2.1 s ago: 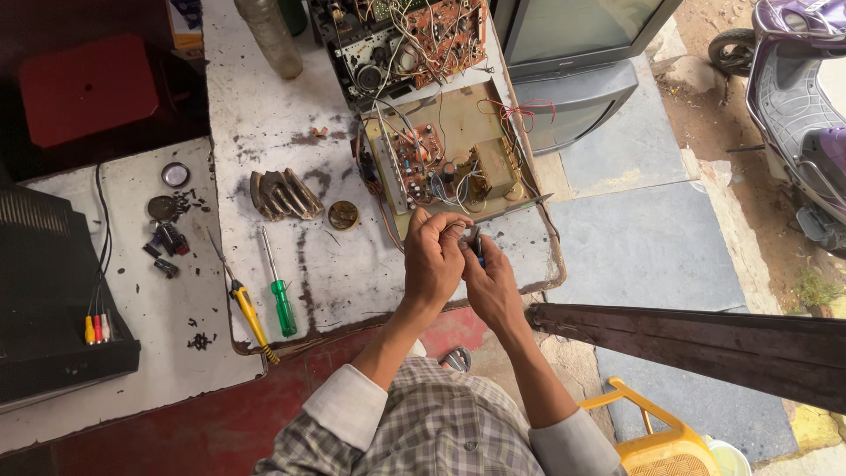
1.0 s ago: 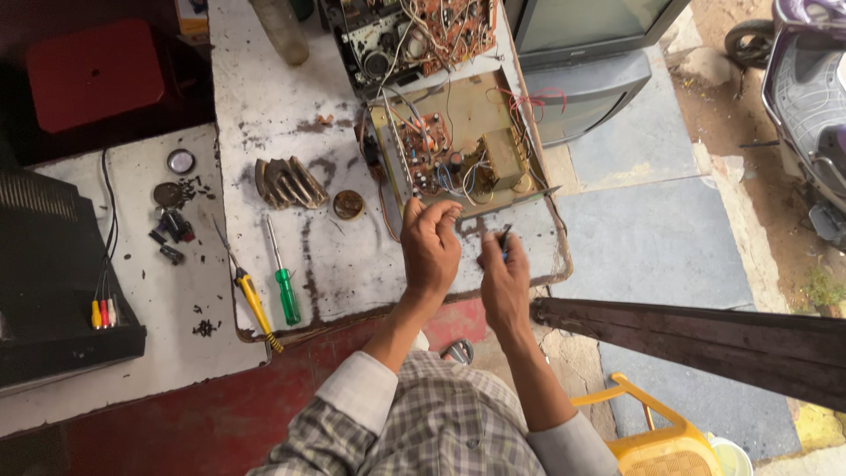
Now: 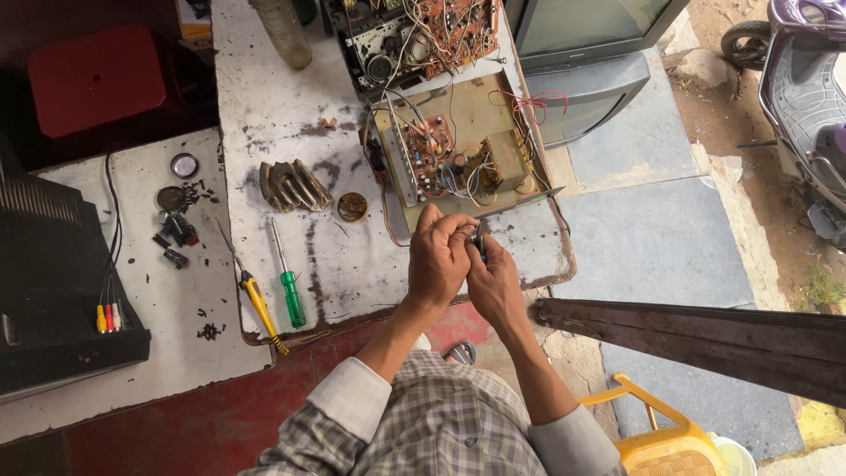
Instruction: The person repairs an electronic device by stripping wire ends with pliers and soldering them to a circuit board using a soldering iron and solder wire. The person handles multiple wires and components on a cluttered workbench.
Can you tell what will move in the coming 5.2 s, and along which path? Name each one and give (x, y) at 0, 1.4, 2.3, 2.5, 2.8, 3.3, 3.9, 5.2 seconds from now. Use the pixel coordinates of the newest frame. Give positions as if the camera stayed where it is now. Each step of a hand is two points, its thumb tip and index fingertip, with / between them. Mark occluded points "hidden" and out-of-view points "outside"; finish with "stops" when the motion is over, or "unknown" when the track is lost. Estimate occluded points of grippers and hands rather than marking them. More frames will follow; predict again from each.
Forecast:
right hand: (468, 241)/(462, 246) (476, 235)/(479, 244) (463, 256)/(457, 262) (466, 253)/(455, 256) (469, 249)/(461, 262) stops

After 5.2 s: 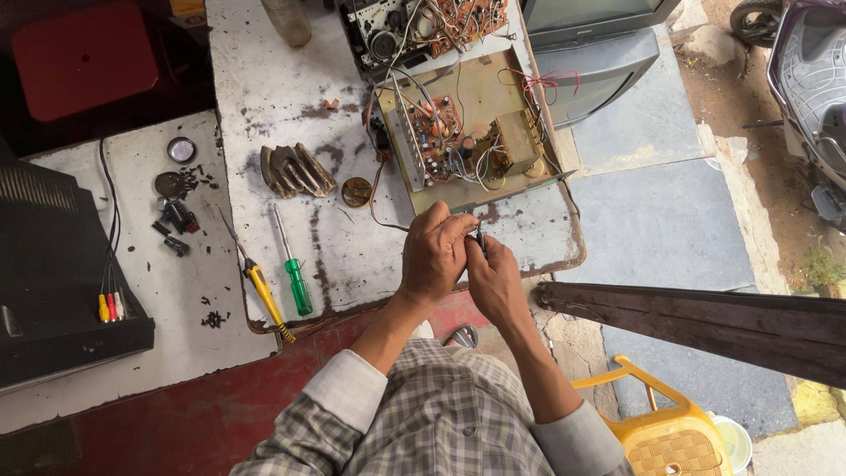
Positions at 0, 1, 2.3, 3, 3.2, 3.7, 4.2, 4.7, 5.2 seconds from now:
blue-handled cutting pliers: (480, 239) hidden (454, 274) stops
bunch of thin wires: (473, 227) (440, 200) (446, 205) (492, 221) (494, 216) (489, 217) (481, 209) (485, 213) (488, 214)
small round flux tin: (356, 192) (356, 192) (363, 282) (510, 232) stops
left hand: (464, 226)/(471, 220) (440, 204)/(441, 192) (445, 213)/(444, 213) (498, 221)/(486, 224) (498, 218)/(487, 222) (492, 218)/(483, 218) (486, 211)/(476, 218) (482, 217)/(470, 226) (487, 218)/(475, 226)
right hand: (470, 238)/(466, 254) (441, 286)/(447, 262) (368, 310)/(372, 285) (488, 245)/(517, 214) stops

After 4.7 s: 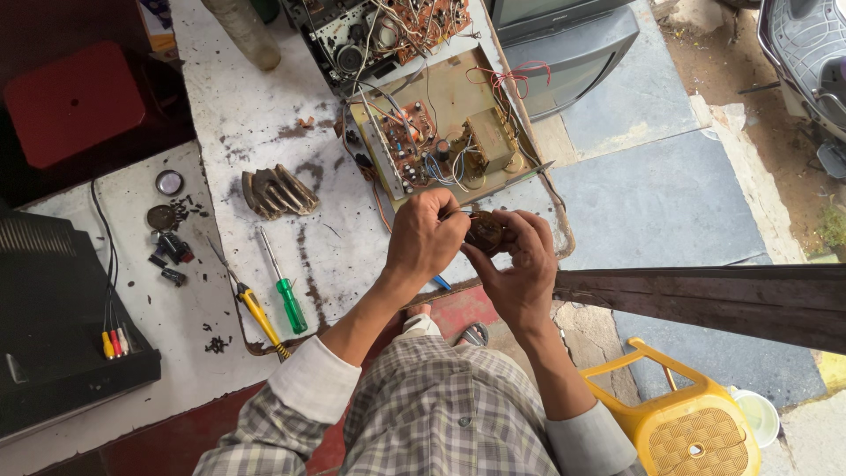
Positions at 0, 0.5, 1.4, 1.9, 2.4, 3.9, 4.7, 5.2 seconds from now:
bunch of thin wires: (463, 212) (466, 213) (465, 218) (478, 229) (483, 225) (456, 220) (470, 221) (457, 219)
small round flux tin: (484, 231) (485, 232) (497, 230) (495, 227) (495, 232) (486, 251) (331, 244) (331, 244)
left hand: (459, 216)/(449, 227) (465, 217)/(454, 226) (461, 208)/(456, 225) (474, 206)/(459, 226) (480, 208)/(463, 221) (454, 214)/(439, 235) (464, 229)/(462, 222) (446, 235)/(457, 225)
right hand: (465, 248)/(497, 211) (466, 248)/(496, 213) (477, 245)/(509, 210) (475, 243)/(504, 207) (476, 247)/(502, 210) (470, 269)/(495, 237) (325, 361)/(293, 344) (271, 350)/(242, 327)

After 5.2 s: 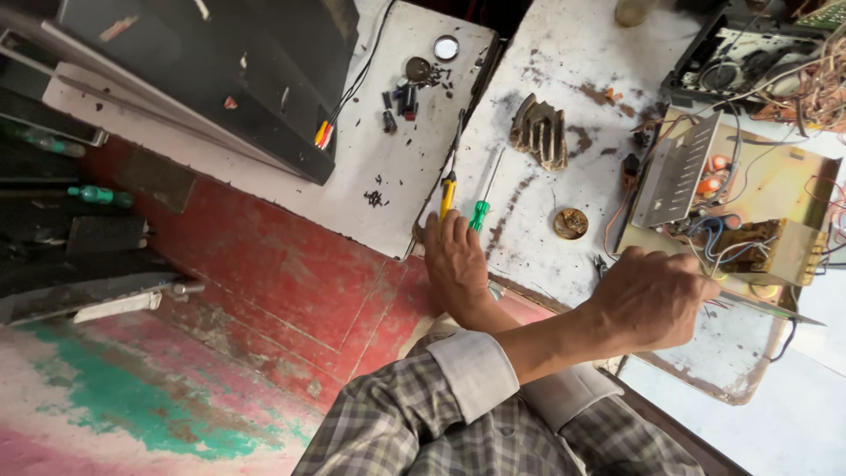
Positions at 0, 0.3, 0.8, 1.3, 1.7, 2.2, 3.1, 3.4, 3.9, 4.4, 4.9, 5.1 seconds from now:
bunch of thin wires: (714, 295) (738, 297) (722, 190) (761, 162) (751, 160) (749, 160) (673, 230) (697, 241) (693, 251) (697, 248) stops
yellow soldering iron: (448, 196) (463, 203) (607, 333) (610, 285) (615, 273) (614, 274) (735, 415) (704, 404) (699, 389) stops
left hand: (688, 298)/(702, 298) (715, 293)/(716, 296) (706, 208)/(705, 207) (760, 171)/(749, 170) (750, 175)/(740, 172) (747, 173)/(734, 172) (673, 240)/(664, 241) (697, 252)/(678, 256) (699, 256)/(678, 263) stops
right hand: (439, 245)/(438, 210) (459, 248)/(458, 228) (643, 363)/(618, 332) (601, 265)/(602, 259) (606, 251)/(603, 250) (605, 250)/(602, 253) (748, 422)/(750, 399) (694, 394)/(719, 396) (692, 376)/(717, 376) stops

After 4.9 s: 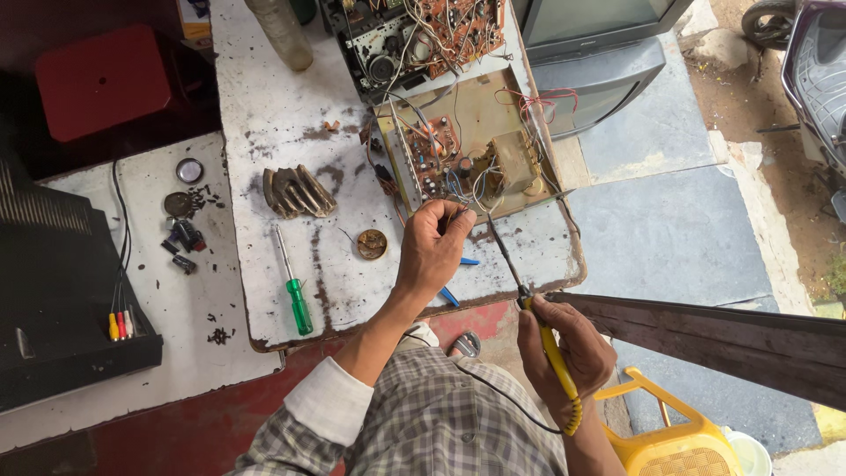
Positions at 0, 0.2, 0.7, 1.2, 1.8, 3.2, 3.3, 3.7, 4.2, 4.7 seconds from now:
yellow soldering iron: (535, 315) (532, 315) (531, 314) (530, 314) (545, 312) (540, 309) (540, 309) (553, 315) (566, 321) (563, 315)
right hand: (527, 310)/(537, 298) (524, 309)/(534, 298) (523, 310)/(533, 298) (523, 309)/(533, 298) (539, 306)/(550, 296) (531, 304)/(540, 290) (531, 305)/(540, 291) (545, 307)/(556, 295) (556, 312)/(565, 300) (557, 312)/(569, 297)

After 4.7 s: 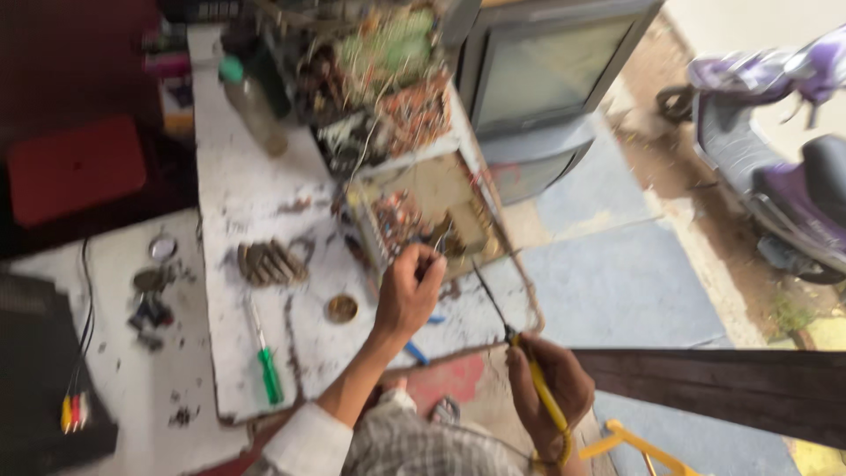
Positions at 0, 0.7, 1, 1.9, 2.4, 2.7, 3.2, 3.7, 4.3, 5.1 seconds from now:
bunch of thin wires: (438, 258) (436, 260) (436, 260) (440, 264) (440, 264) (425, 269) (434, 297) hidden hidden (383, 322)
yellow soldering iron: (525, 356) (503, 348) (503, 348) (504, 347) (507, 348) (529, 363) (522, 358) (445, 357) (394, 370) (457, 348)
green-handled screwdriver: (264, 358) (264, 358) (264, 358) (264, 358) (264, 358) (264, 358) (264, 358) (264, 358) (264, 358) (274, 332)
left hand: (441, 261)/(438, 267) (443, 262)/(439, 268) (443, 263)/(440, 269) (445, 266)/(441, 273) (446, 267)/(442, 275) (429, 273)/(423, 278) (436, 302)/(432, 290) (389, 410)/(396, 386) (337, 426)/(337, 402) (294, 337)/(274, 342)
right hand: (519, 353)/(528, 339) (494, 345)/(502, 329) (495, 344)/(503, 330) (494, 341)/(505, 327) (498, 345)/(507, 331) (517, 354)/(529, 344) (503, 370)/(507, 361) (430, 367)/(435, 357) (384, 382)/(376, 368) (443, 356)/(441, 346)

